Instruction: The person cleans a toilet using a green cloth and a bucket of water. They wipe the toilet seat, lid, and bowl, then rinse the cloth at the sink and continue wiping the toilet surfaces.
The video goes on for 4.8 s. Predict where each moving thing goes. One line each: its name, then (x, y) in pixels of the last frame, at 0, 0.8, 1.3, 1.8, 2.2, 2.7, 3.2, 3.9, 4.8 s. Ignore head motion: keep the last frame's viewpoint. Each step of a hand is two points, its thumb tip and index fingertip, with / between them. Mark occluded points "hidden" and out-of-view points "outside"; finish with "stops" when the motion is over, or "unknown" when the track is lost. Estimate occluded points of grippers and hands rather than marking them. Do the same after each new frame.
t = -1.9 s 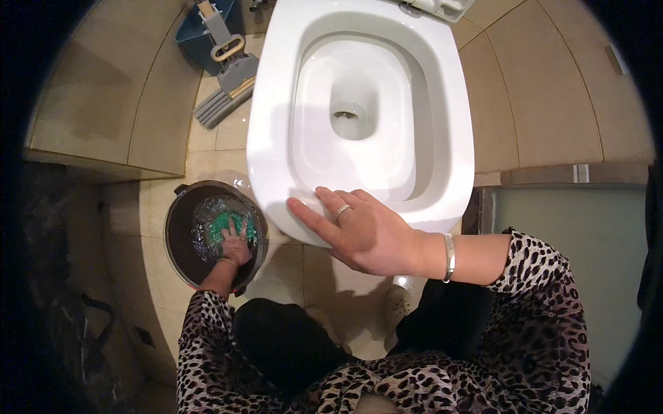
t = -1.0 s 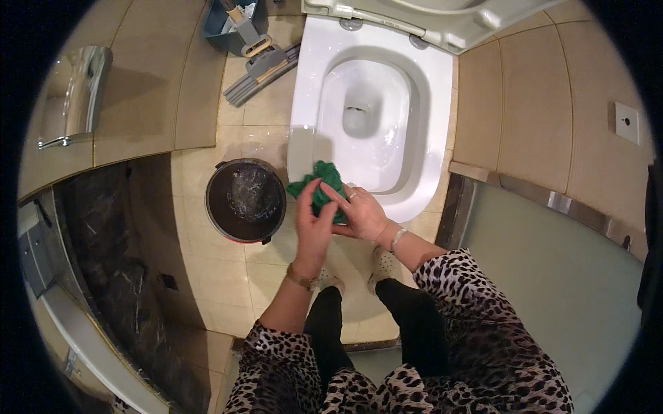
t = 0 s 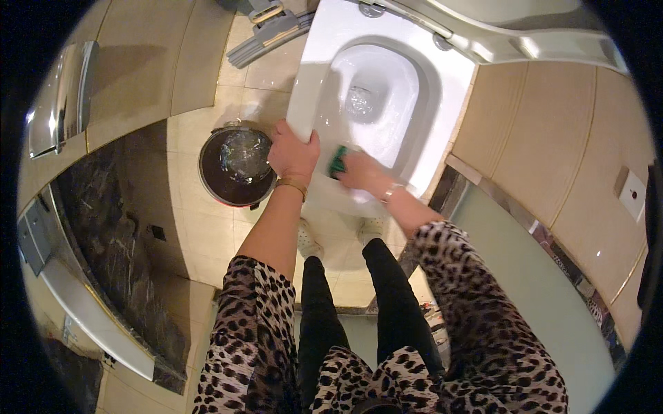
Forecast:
green cloth: (339, 162) (341, 167) (344, 171) (359, 177) (399, 119) (338, 85) (329, 114) (328, 142) (417, 76)
right hand: (340, 176)/(349, 169) (345, 165)/(344, 151) (354, 171)/(355, 154) (362, 179)/(367, 171) (405, 120)/(403, 111) (334, 84)/(333, 77) (317, 120)/(314, 110) (330, 98)/(324, 92) (411, 106)/(412, 102)

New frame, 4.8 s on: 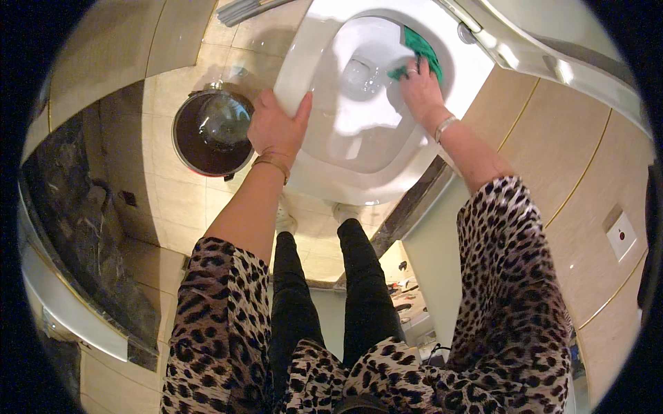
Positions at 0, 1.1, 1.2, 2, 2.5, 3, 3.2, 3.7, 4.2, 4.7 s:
green cloth: (421, 54) (410, 35) (423, 59) (321, 144) outside outside (464, 68) (437, 117) (443, 80) (383, 167)
right hand: (410, 83)/(411, 80) (409, 62)/(409, 56) (408, 90)/(411, 87) (310, 120)/(306, 117) outside (398, 12)/outside (457, 82)/(474, 60) (430, 114)/(460, 108) (461, 74)/(475, 60) (397, 176)/(403, 152)

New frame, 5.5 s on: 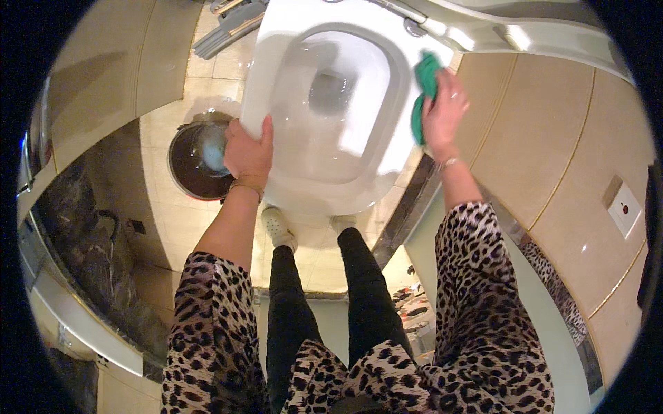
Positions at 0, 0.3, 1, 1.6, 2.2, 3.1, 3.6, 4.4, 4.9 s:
green cloth: (426, 88) (396, 126) (226, 151) (259, 135) (310, 116) (361, 1) (377, 5) (438, 44) (391, 20)
left hand: (270, 117)/(239, 123) (273, 115)/(243, 124) (248, 184)/(250, 174) (231, 200)/(239, 189) (321, 180)/(299, 151) (327, 171)/(309, 144) (324, 171)/(306, 142) (321, 168)/(301, 137) (325, 80)/(299, 40)
right hand: (428, 98)/(438, 73) (398, 138)/(406, 109) (226, 148)/(230, 142) (259, 154)/(252, 148) (304, 140)/(307, 125) (380, 10)/outside (394, 3)/outside (432, 80)/(431, 54) (377, 45)/(377, 22)

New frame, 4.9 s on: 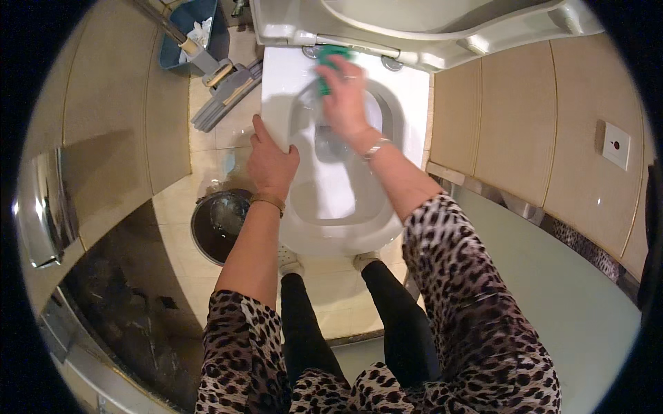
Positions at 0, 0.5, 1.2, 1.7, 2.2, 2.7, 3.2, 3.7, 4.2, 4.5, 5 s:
green cloth: (333, 64) (397, 90) (528, 49) (575, 15) hidden hidden (299, 30) outside (306, 3) (409, 40) (345, 34)
left hand: (291, 148)/(253, 118) (287, 156)/(250, 128) (280, 157)/(245, 130) (278, 158)/(243, 131) (284, 159)/(248, 133) (292, 158)/(255, 131) (290, 160)/(251, 132) stops
right hand: (329, 96)/(319, 72) (402, 106)/(409, 83) (507, 60)/(553, 55) unknown

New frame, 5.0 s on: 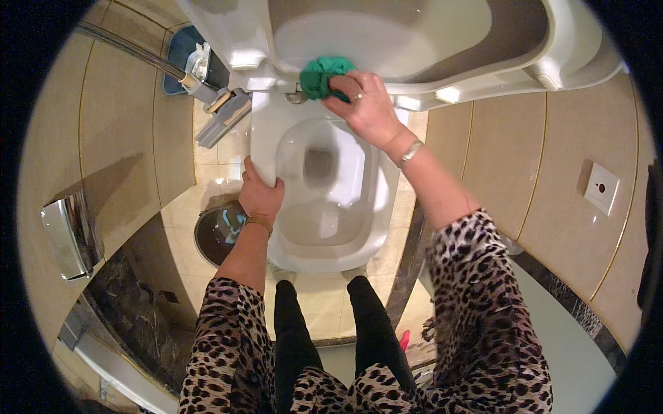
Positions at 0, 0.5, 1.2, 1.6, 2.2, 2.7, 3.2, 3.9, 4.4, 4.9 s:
green cloth: (325, 78) (301, 76) (355, 113) (237, 147) (355, 224) (289, 218) (314, 217) (303, 210) (359, 211) (332, 259)
dark bucket with red handle: (225, 234) (225, 234) (225, 234) (225, 234) (225, 234) (225, 234) (245, 226) (239, 239) (233, 310) (301, 317)
left hand: (278, 179)/(246, 155) (279, 179)/(246, 155) (272, 176)/(244, 155) (271, 172)/(238, 152) (275, 169)/(244, 147) (274, 154)/(251, 143) (229, 249)/(218, 253) (231, 249)/(232, 256) (221, 335)/(223, 350) (302, 339)/(298, 346)
right hand: (340, 108)/(337, 100) (304, 123)/(282, 109) (371, 126)/(361, 103) (255, 151)/(243, 137) (369, 231)/(358, 216) (271, 240)/(292, 204) (296, 232)/(320, 198) (286, 227)/(305, 198) (361, 219)/(357, 213) (345, 280)/(349, 271)

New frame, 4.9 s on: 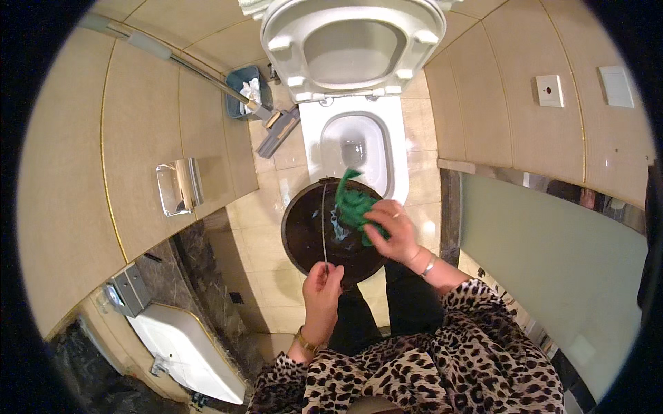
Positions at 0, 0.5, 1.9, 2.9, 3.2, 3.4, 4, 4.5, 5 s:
green cloth: (356, 207) (332, 217) (371, 170) (353, 190) (368, 188) (353, 191) (382, 201) (372, 207) (361, 214)
dark bucket with red handle: (334, 233) (345, 222) (349, 184) (347, 186) (339, 192) (340, 190) (343, 192) (325, 198) (350, 198)
left hand: (339, 267)/(336, 274) (339, 249)/(338, 259) (347, 201)/(347, 201) (321, 219)/(312, 222) (314, 218)/(306, 223) (314, 211)/(309, 216) (326, 194)/(320, 203) (353, 177)/(346, 185) (337, 194)/(332, 201)
right hand: (369, 223)/(369, 213) (353, 217)/(350, 213) (373, 177)/(362, 164) (353, 192)/(346, 179) (366, 184)/(361, 173) (355, 200)/(345, 188) (352, 218)/(347, 215) (359, 211)/(347, 210) (363, 227)/(350, 217)

